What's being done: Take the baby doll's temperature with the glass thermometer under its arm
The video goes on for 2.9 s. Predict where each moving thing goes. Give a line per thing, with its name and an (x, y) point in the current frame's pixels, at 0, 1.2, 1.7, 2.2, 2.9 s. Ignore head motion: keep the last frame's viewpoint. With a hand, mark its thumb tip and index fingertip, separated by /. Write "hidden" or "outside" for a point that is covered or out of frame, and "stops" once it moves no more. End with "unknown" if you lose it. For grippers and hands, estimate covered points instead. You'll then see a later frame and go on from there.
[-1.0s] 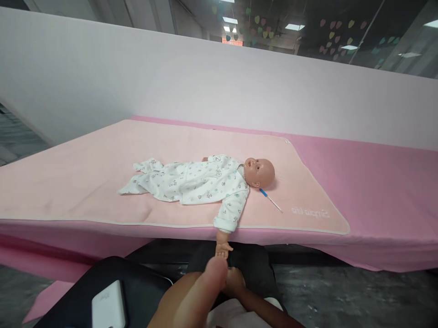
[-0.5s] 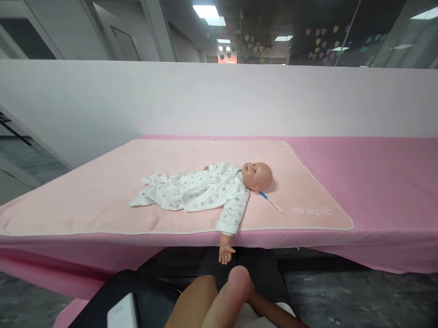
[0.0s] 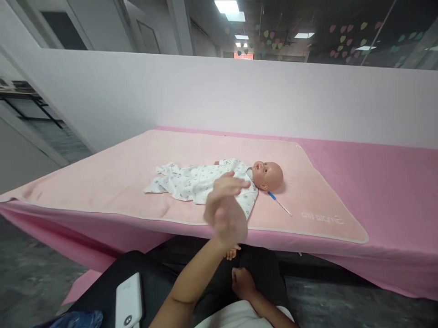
glass thermometer with blue end: (279, 203) (280, 198) (317, 161) (307, 172) (292, 189)
left hand: (228, 203)/(244, 186) (242, 178)/(245, 174) stops

